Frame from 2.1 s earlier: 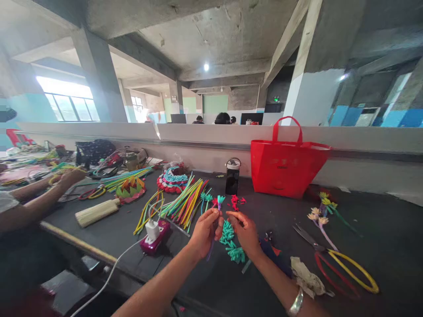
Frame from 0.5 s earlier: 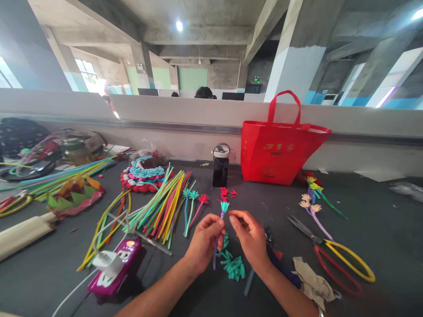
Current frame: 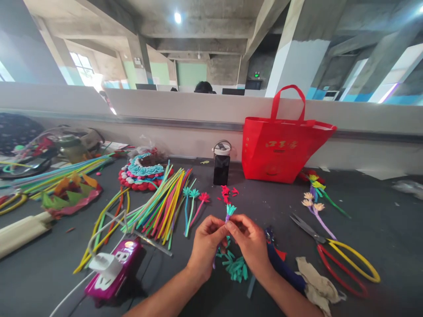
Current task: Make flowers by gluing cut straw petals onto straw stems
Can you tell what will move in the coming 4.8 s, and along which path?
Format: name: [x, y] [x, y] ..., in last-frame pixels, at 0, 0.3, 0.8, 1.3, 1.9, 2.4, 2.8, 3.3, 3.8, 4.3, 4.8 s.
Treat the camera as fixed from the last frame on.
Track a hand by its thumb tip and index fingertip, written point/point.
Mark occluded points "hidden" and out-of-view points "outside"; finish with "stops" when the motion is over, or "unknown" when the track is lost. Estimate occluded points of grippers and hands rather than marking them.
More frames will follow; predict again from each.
left hand: [231, 225]/[223, 229] [233, 225]/[229, 231] [234, 225]/[231, 232] [228, 220]/[231, 230] [232, 222]/[230, 234] [229, 221]/[228, 231] [227, 219]/[229, 229] [228, 219]/[230, 230] [228, 219]/[230, 229] [232, 222]/[230, 234] [227, 218]/[227, 224]
right hand: [229, 223]/[228, 222] [230, 221]/[228, 226] [231, 221]/[229, 223] [232, 220]/[229, 224] [233, 218]/[230, 223] [232, 220]/[228, 221] [239, 217]/[234, 221] [243, 215]/[240, 228] [240, 219]/[234, 216] [234, 218]/[234, 226] [235, 219]/[234, 228]

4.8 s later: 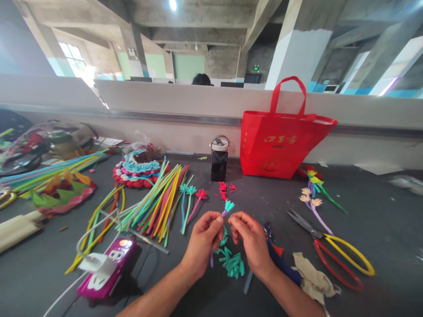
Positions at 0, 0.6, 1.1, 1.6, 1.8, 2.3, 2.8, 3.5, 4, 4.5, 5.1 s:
purple straw stem with teal petals: [222, 218] [223, 219] [223, 219] [218, 221] [220, 220] [224, 221] [223, 225] [222, 229] [219, 227] stops
left hand: [224, 216]/[224, 222] [224, 216]/[222, 224] [224, 217]/[222, 224] [220, 215]/[223, 223] [222, 216]/[223, 225] [226, 220]/[225, 228] [225, 219]/[229, 229] [225, 219]/[230, 228] [223, 216]/[229, 224] [224, 218]/[228, 227] [222, 216]/[228, 222]
right hand: [232, 217]/[231, 226] [232, 215]/[227, 219] [226, 221]/[231, 227] [235, 212]/[231, 218] [230, 215]/[227, 217] [230, 216]/[227, 222] [231, 215]/[228, 219] [237, 213]/[235, 226] [239, 212]/[237, 223] [229, 218]/[228, 225] [242, 212]/[243, 229]

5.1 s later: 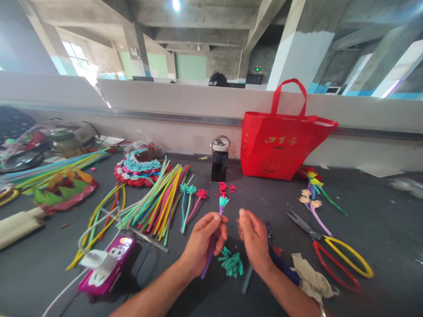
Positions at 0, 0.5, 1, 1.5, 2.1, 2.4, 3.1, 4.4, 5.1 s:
purple straw stem with teal petals: [218, 224] [219, 226] [225, 222] [221, 222] [219, 221] [218, 221] [210, 215] [215, 213] [220, 219]
blue hot glue gun: [274, 253] [274, 253] [274, 253] [274, 253] [274, 253] [274, 253] [268, 251] [253, 234] [251, 238]
left hand: [221, 215]/[227, 222] [220, 217]/[224, 227] [226, 221]/[226, 220] [225, 220]/[223, 219] [222, 218]/[220, 225] [219, 216]/[213, 226] [215, 212]/[215, 214] [217, 212]/[217, 217] [222, 217]/[222, 221]
right hand: [241, 212]/[242, 229] [227, 219]/[222, 217] [228, 219]/[227, 225] [227, 221]/[223, 224] [225, 222]/[225, 215] [223, 225]/[221, 220] [276, 266]/[270, 243] [251, 250]/[245, 240] [248, 256]/[241, 245]

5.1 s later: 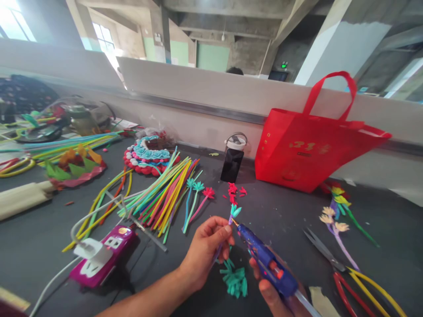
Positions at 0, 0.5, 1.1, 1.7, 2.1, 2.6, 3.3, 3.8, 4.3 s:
right hand: [261, 283]/[250, 263] [261, 284]/[251, 268] [260, 283]/[253, 269] [257, 277]/[255, 272] [257, 279]/[254, 271] [255, 278]/[255, 268] [252, 276]/[251, 260] [258, 276]/[252, 257] [261, 290]/[259, 254]

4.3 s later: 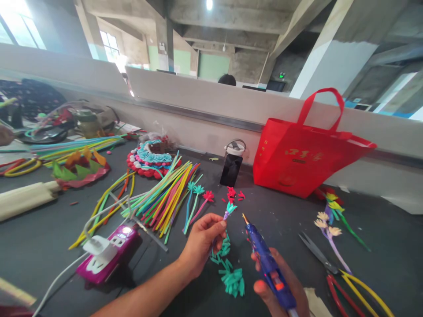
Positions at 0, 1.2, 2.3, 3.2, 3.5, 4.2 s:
teal straw petal: hidden hidden [236, 234] [233, 217] stops
right hand: [258, 285]/[256, 253] [273, 275]/[278, 259] [242, 231]/[234, 234] [239, 219]/[235, 209] [240, 217]/[237, 210] [241, 217]/[238, 211]

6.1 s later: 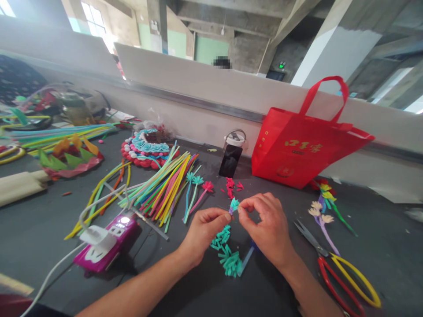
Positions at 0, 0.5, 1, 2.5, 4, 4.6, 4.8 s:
purple straw stem with teal petals: [230, 213] [227, 209] [220, 204] [223, 207] [229, 212] stops
left hand: [233, 215]/[232, 223] [228, 208]/[232, 217] [222, 202]/[226, 210] [225, 206]/[227, 214] [229, 212]/[232, 221] [227, 212]/[227, 220] [228, 212]/[226, 218]
right hand: [243, 207]/[242, 212] [252, 204]/[251, 205] [238, 215]/[236, 218] [249, 209]/[242, 204] [241, 204]/[238, 207] [238, 206]/[238, 207] [238, 206]/[238, 206]

